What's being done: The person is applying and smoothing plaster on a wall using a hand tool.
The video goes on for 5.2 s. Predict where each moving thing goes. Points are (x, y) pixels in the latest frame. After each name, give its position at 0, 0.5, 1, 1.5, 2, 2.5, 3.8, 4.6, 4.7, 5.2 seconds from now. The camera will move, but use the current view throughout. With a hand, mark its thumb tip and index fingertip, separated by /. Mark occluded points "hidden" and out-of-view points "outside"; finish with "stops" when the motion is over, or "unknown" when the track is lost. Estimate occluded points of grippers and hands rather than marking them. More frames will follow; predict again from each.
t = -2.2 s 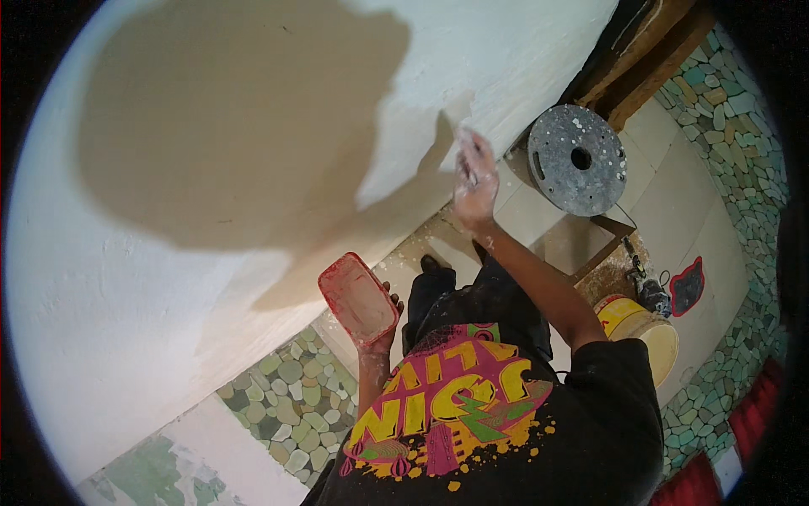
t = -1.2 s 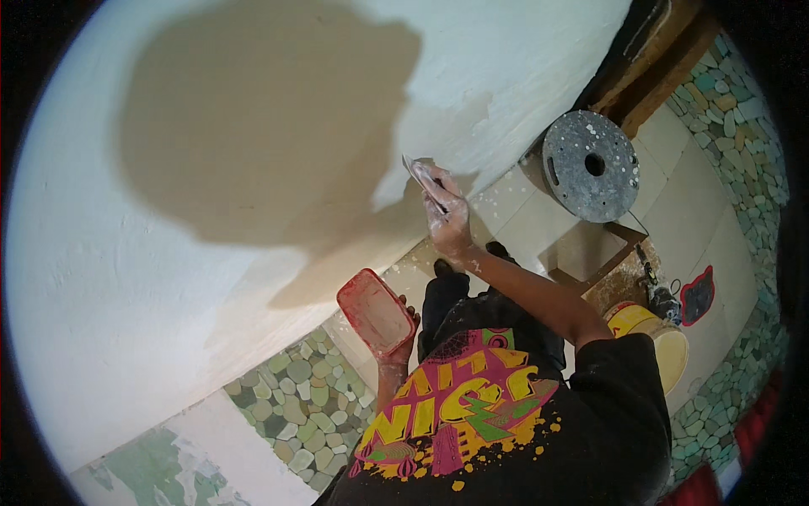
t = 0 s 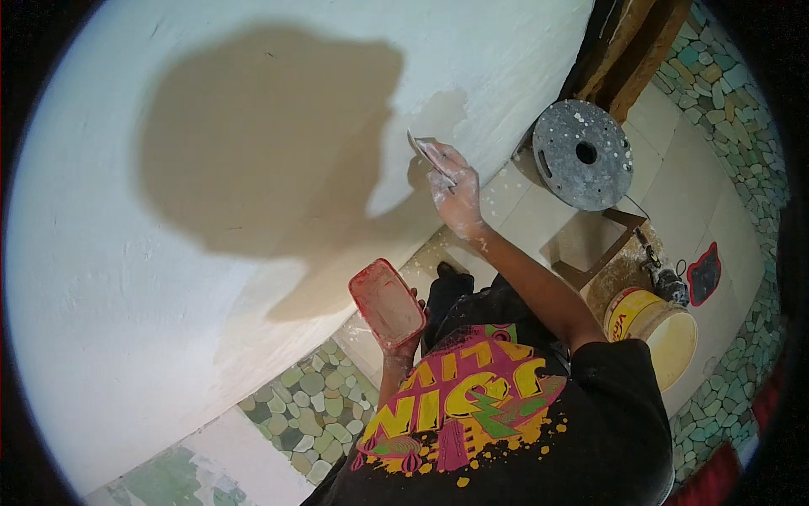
red plastic tub of plaster: (387, 304) (396, 296) (398, 293) (389, 295) (392, 290) (397, 287) (407, 287) (397, 292) (398, 294) (402, 286)
red plaster scraper: (423, 149) (417, 140) (392, 154) (443, 107) (421, 122) (418, 112) (403, 140) (472, 110) (475, 78) (417, 107)
left hand: (368, 307)/(396, 285) (377, 297)/(405, 279) (378, 294)/(402, 275) (370, 298)/(396, 279) (372, 292)/(400, 273) (375, 290)/(403, 271) (383, 289)/(408, 269) (379, 296)/(405, 276) (379, 298)/(405, 278) (381, 290)/(407, 271)
right hand: (442, 167)/(430, 139) (438, 165)/(422, 130) (393, 177)/(391, 144) (446, 139)/(439, 101) (444, 151)/(427, 112) (415, 133)/(410, 108) (430, 173)/(412, 133) (467, 141)/(469, 107) (475, 109)/(478, 76) (432, 132)/(430, 103)

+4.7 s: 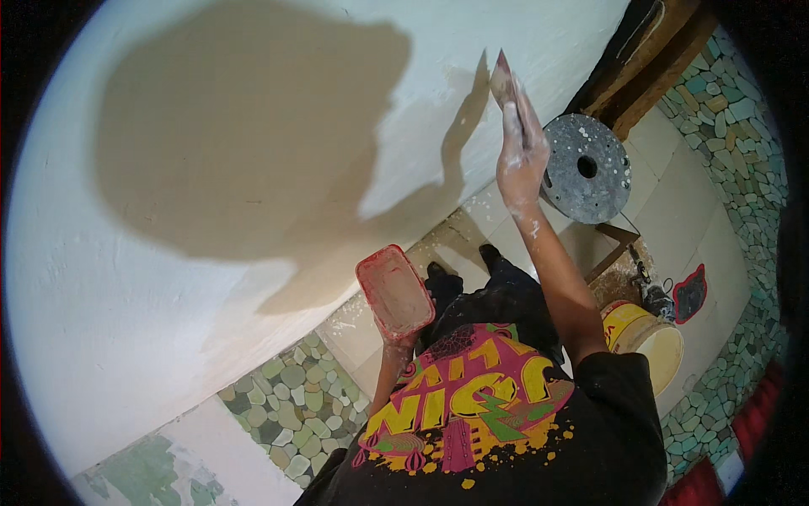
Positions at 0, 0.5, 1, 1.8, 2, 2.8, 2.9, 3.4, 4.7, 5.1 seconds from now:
red plaster scraper: (504, 82) (447, 103) (510, 73) (460, 130) (503, 69) (434, 116) (443, 129) (456, 102) (373, 149) (437, 142)
right hand: (501, 112)/(508, 81) (460, 130)/(461, 101) (508, 108)/(514, 82) (473, 156)/(472, 125) (507, 104)/(506, 73) (439, 145)/(427, 119) (446, 157)/(433, 133) (457, 137)/(453, 104) (387, 192)/(372, 146) (446, 176)/(433, 140)

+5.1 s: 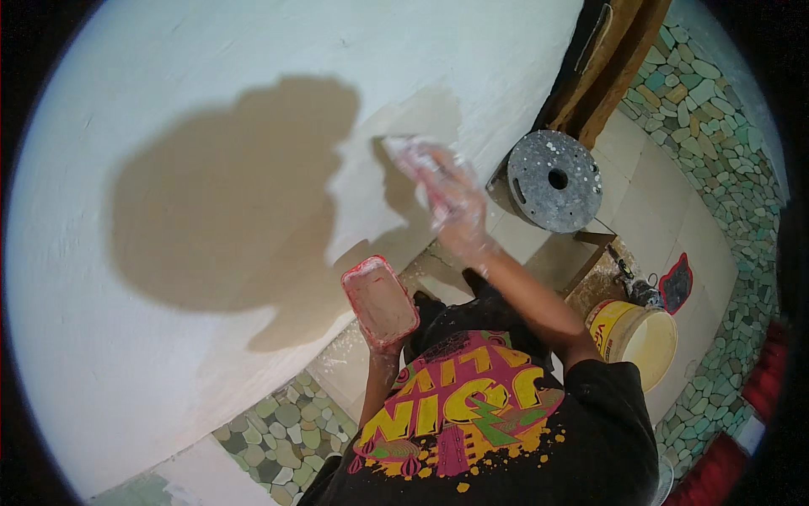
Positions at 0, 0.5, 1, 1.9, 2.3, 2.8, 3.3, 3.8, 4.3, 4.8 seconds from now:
red plastic tub of plaster: (379, 300) (386, 308) (392, 298) (392, 300) (396, 294) (393, 295) stops
red plaster scraper: (412, 159) (447, 122) (441, 96) (404, 135) (426, 138) (453, 88) (501, 78) (450, 114) (480, 54) (459, 73)
right hand: (422, 191)/(408, 156) (449, 147)/(439, 117) (447, 124)/(442, 91) (416, 170)/(402, 141) (438, 165)/(420, 141) (451, 90)/(451, 90) (497, 104)/(499, 92) (456, 145)/(447, 112) (485, 94)/(482, 65) (463, 110)/(459, 79)

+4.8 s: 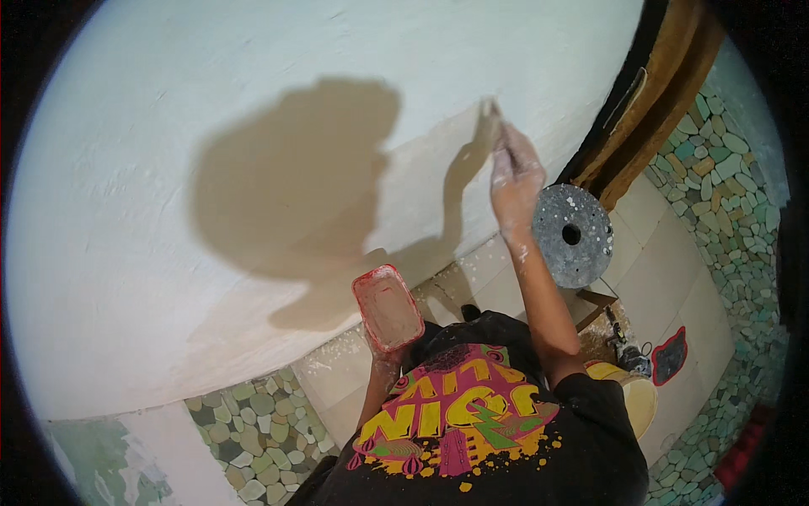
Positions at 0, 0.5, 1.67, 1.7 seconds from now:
red plastic tub of plaster: (387, 309) (398, 302) (345, 314) (346, 314)
red plaster scraper: (497, 120) (377, 208) (350, 233) (345, 238)
left hand: (365, 309)/(389, 294) (372, 302)/(396, 285) (328, 314)/(346, 296) (328, 315)/(346, 296)
right hand: (493, 155)/(495, 125) (399, 237)/(375, 208) (379, 250)/(351, 221) (379, 254)/(348, 226)

